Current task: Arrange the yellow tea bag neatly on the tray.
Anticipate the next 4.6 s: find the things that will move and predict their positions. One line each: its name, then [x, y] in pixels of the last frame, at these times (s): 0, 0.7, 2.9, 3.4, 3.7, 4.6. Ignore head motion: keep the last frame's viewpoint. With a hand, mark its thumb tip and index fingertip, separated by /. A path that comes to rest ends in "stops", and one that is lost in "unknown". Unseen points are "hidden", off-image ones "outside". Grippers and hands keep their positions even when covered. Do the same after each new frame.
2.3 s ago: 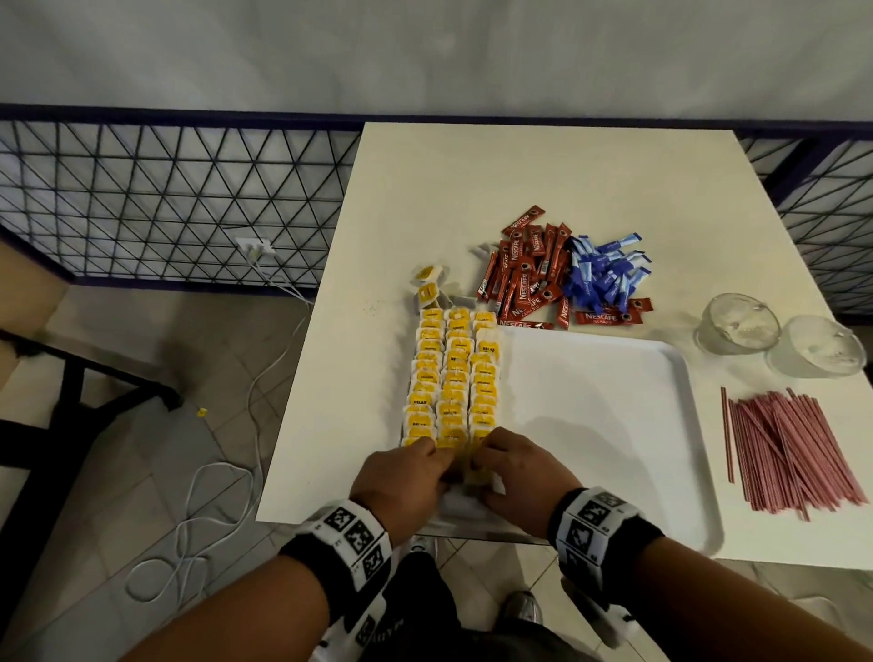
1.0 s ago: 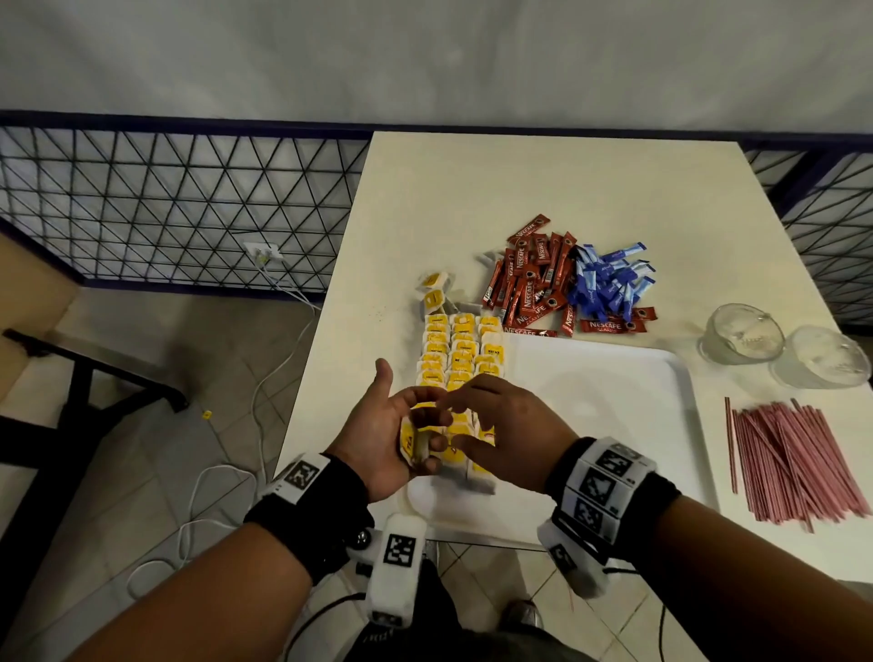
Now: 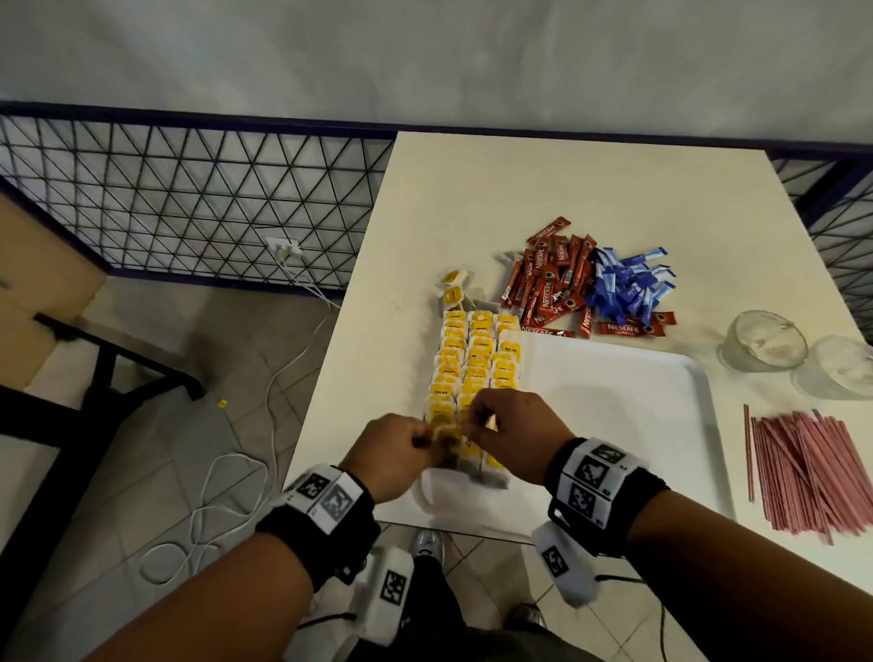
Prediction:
yellow tea bag: [445, 433] [470, 461] stops
small bunch of yellow tea bags: [453, 289] [453, 289] hidden hidden hidden [455, 394]
left hand: [458, 448]/[432, 469] [466, 476]/[462, 462] unknown
right hand: [466, 424]/[473, 427] [508, 477]/[500, 465] unknown

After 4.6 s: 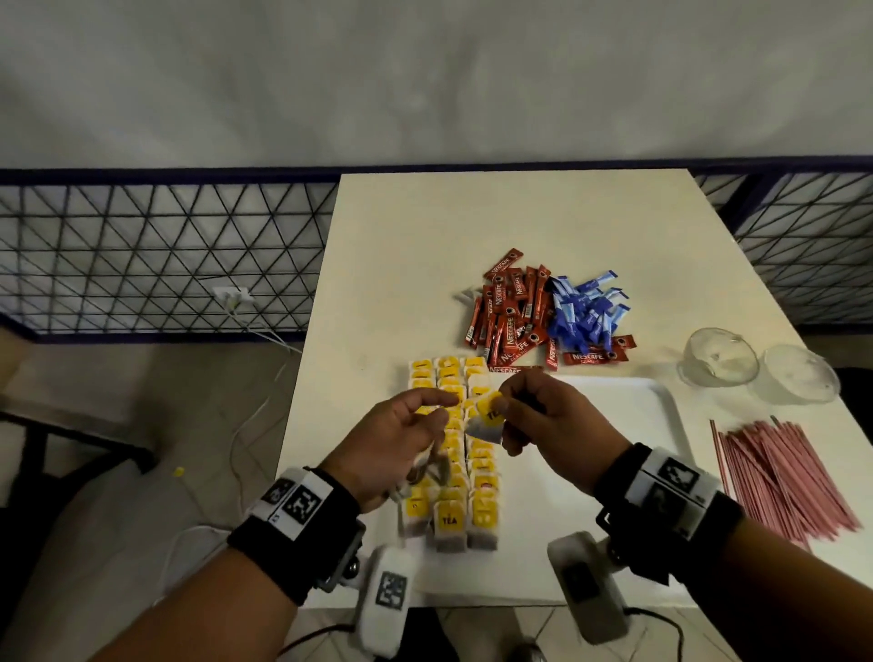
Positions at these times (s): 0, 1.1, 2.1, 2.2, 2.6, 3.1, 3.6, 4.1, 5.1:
small bunch of yellow tea bags: [431, 461] hidden hidden hidden [397, 539] [433, 532] hidden hidden hidden
yellow tea bag: [483, 416] [451, 460] stops
yellow tea bag: hidden hidden hidden hidden hidden [448, 533] [476, 514] [487, 553] [490, 556]
left hand: [444, 411]/[458, 402] [414, 528]/[394, 558] [425, 534]/[420, 527] [426, 534]/[424, 526] [381, 461]/[415, 498] [410, 438]/[466, 470] [486, 525]/[482, 505] [487, 549]/[470, 553] [372, 424]/[438, 415]
right hand: [496, 401]/[499, 409] [477, 493]/[485, 489] [476, 537]/[475, 526] [475, 537]/[475, 526] [459, 527]/[451, 507] [453, 521]/[436, 494] [465, 502]/[485, 498] [492, 527]/[496, 533] [435, 508]/[448, 500]

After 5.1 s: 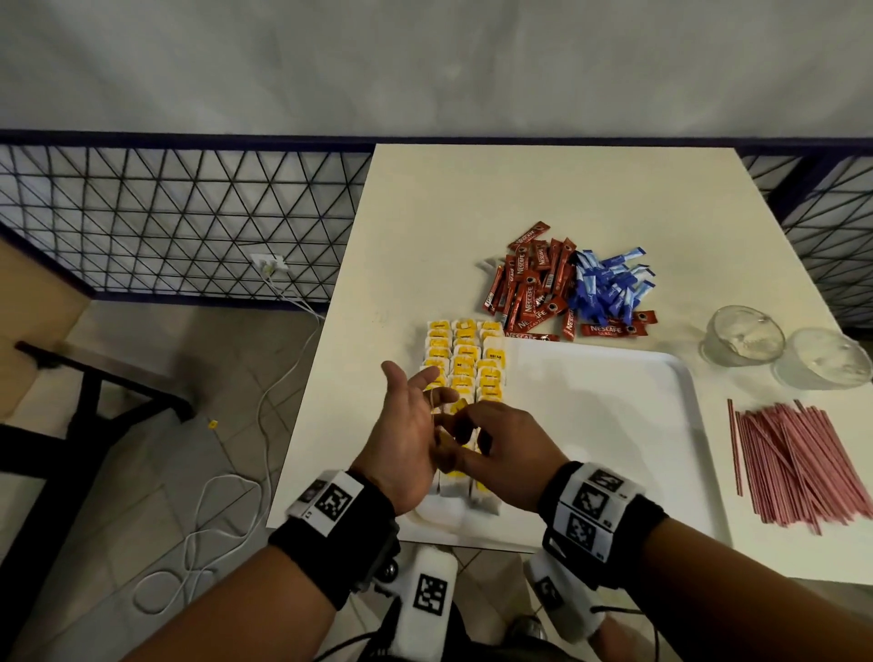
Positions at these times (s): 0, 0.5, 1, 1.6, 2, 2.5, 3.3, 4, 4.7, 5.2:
yellow tea bag: [460, 409] [460, 409] [460, 409] [460, 409] [464, 413] [469, 389] [490, 476] hidden hidden hidden
yellow tea bag: [445, 440] [454, 431] [457, 478] [454, 488] [454, 488] [454, 488] [454, 488] [454, 488] [454, 488] hidden
left hand: [385, 360]/[449, 363] [457, 447]/[449, 465] [444, 485]/[437, 499] [453, 439]/[453, 432] [472, 414]/[460, 404] [477, 389]/[470, 375] [422, 488]/[396, 511] [444, 514]/[443, 512] unknown
right hand: [439, 443]/[452, 439] [467, 431]/[470, 433] [489, 505]/[480, 485] [486, 499]/[483, 478] [493, 472]/[492, 457] [464, 401]/[471, 362] [489, 496]/[484, 484] [500, 526]/[493, 513] unknown

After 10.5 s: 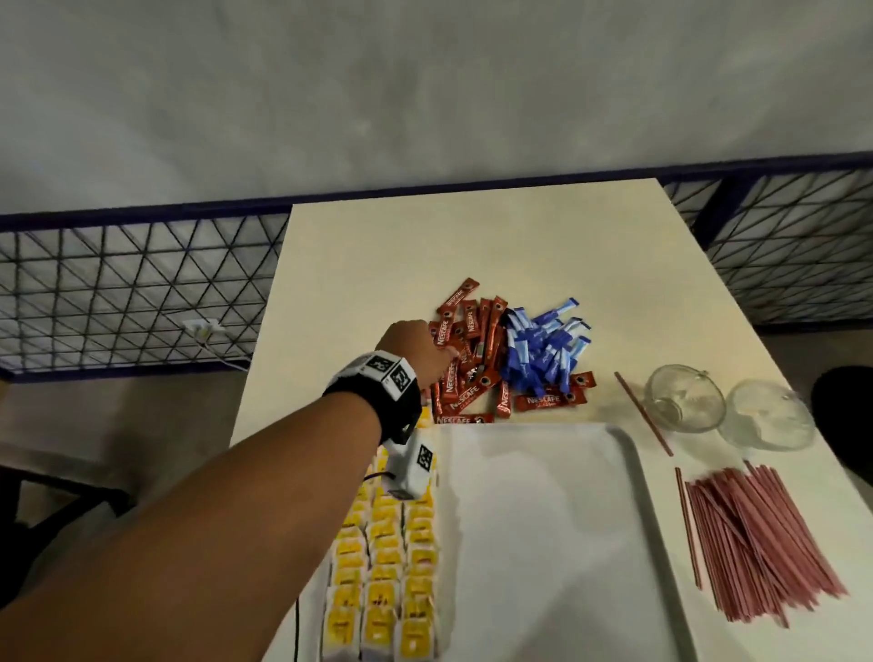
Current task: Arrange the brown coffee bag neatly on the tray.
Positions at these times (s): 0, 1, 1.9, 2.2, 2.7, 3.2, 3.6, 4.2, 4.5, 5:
bunch of brown coffee sachets: hidden hidden hidden [420, 356] [283, 383] [286, 431] [335, 431] [340, 460] [317, 475] [382, 481]
brown Nescafe coffee sachet: hidden hidden hidden [501, 376] [514, 407] [489, 448] [542, 496] [494, 459] [462, 442] [466, 443]

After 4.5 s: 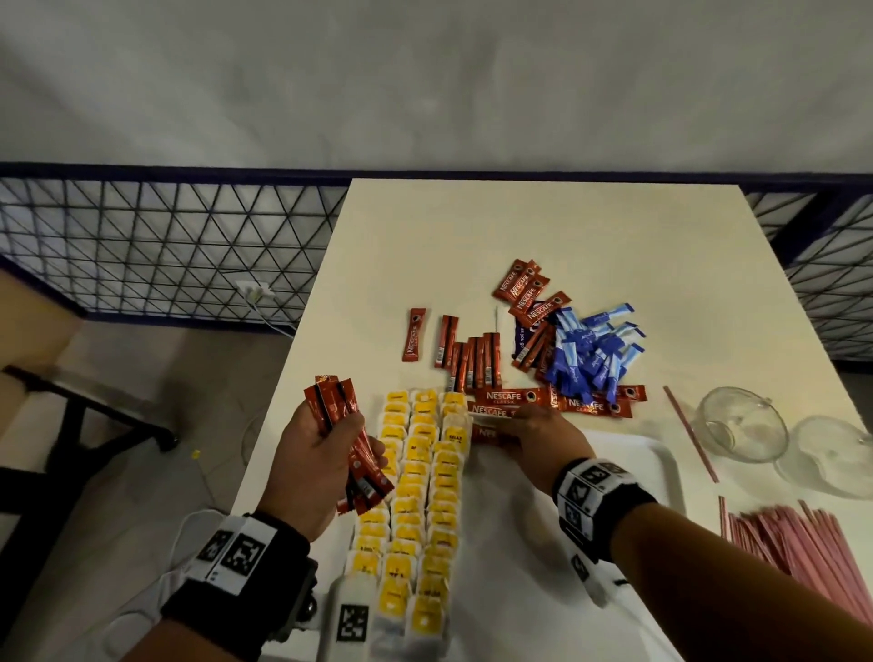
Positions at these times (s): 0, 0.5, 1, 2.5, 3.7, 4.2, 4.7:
bunch of brown coffee sachets: [349, 444] [409, 459] [440, 422] [386, 438] [431, 420] [400, 435] [392, 439]
brown Nescafe coffee sachet: hidden [436, 428] [486, 407] [505, 455] stops
brown Nescafe coffee sachet: hidden hidden hidden hidden [496, 407] [505, 486] [498, 470]
left hand: [354, 412]/[357, 408] [429, 445]/[436, 430] [462, 415]/[469, 405] [410, 426]/[403, 422] [456, 398]/[464, 391] [425, 422]/[431, 416] [421, 430]/[425, 428]
right hand: [501, 435]/[484, 421] [445, 408]/[443, 410] [515, 375]/[507, 396] [539, 456]/[540, 475] [527, 407]/[526, 403] [536, 482]/[540, 492] [520, 454]/[544, 483]

